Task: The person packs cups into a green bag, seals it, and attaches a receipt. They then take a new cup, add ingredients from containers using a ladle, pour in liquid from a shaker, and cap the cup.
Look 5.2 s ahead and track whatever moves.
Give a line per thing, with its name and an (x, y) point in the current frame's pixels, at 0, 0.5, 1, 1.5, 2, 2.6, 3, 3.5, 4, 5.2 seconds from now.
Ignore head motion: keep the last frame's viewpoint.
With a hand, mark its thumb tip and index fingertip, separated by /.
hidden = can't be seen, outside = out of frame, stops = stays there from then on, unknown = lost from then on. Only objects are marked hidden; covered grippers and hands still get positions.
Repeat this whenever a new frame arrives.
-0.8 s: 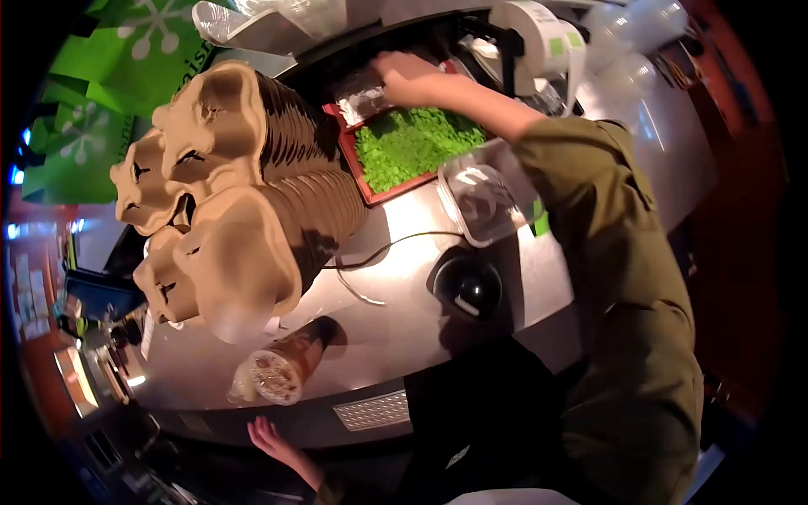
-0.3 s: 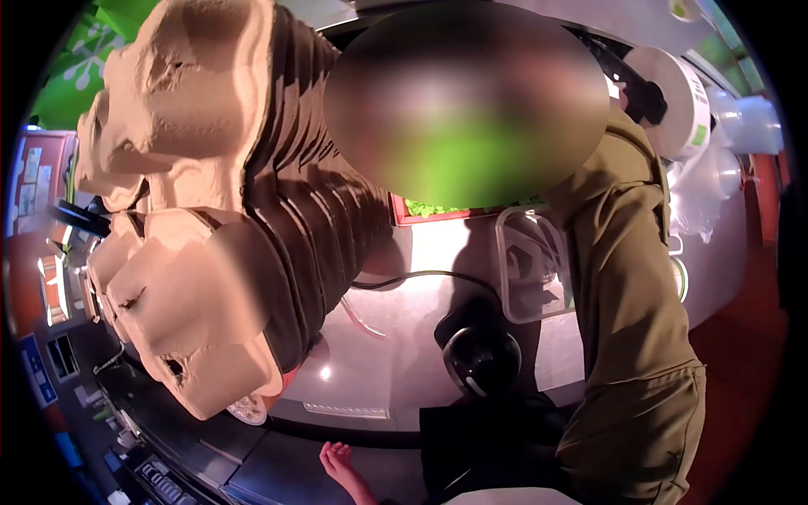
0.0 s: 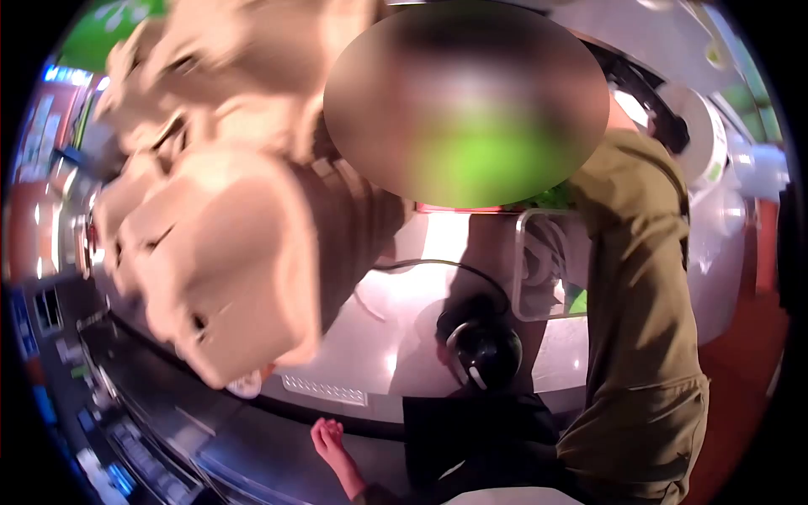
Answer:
black bottle cap: hidden hidden (534, 85) (248, 453) (178, 349) (183, 344) (184, 353) (178, 345) stops
left hand: (320, 428)/(322, 419) (363, 406)/(355, 400) (377, 409)/(375, 402) (258, 450)/(235, 439) (186, 357)/(176, 342) (192, 363)/(162, 328) (196, 353)/(197, 336) (192, 348)/(193, 350) (133, 412)/(123, 389) unknown
right hand: (473, 67)/(472, 60) (525, 87)/(518, 76) (525, 95)/(533, 89) (253, 465)/(253, 453) (203, 355)/(197, 326) (208, 353)/(198, 327) (208, 357)/(195, 322) (206, 357)/(196, 331) (643, 249)/(646, 222) (753, 274)/(755, 287)

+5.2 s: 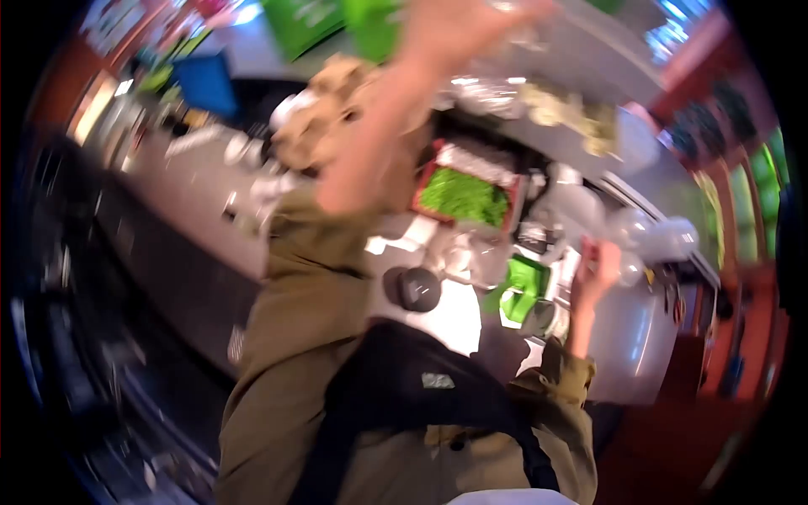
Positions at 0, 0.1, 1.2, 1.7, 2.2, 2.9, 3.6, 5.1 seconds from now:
clear cup of iced tea: (289, 236) (289, 236) (289, 236) (289, 236) (289, 236) (287, 233) (283, 237) (306, 223)
round white sealing paper: (590, 236) (564, 229) (283, 228) (307, 245) (308, 247) (308, 252) (293, 230) (294, 204)
clear plastic cup lid: (515, 19) (511, 146) (254, 281) (307, 246) (307, 249) (306, 254) (292, 228) (292, 202)
left hand: (550, 28)/outside (487, 204)/(460, 95) (205, 269)/(224, 222) (248, 216)/(259, 211) (265, 234)/(268, 222) (277, 217)/(290, 212) (281, 247)/(289, 216) (237, 215)/(224, 209)
right hand: (583, 242)/(586, 250) (541, 254)/(544, 257) (212, 277)/(233, 224) (257, 244)/(270, 204) (263, 243)/(274, 204) (264, 243)/(278, 206) (371, 263)/(395, 232) (369, 313)/(385, 274)

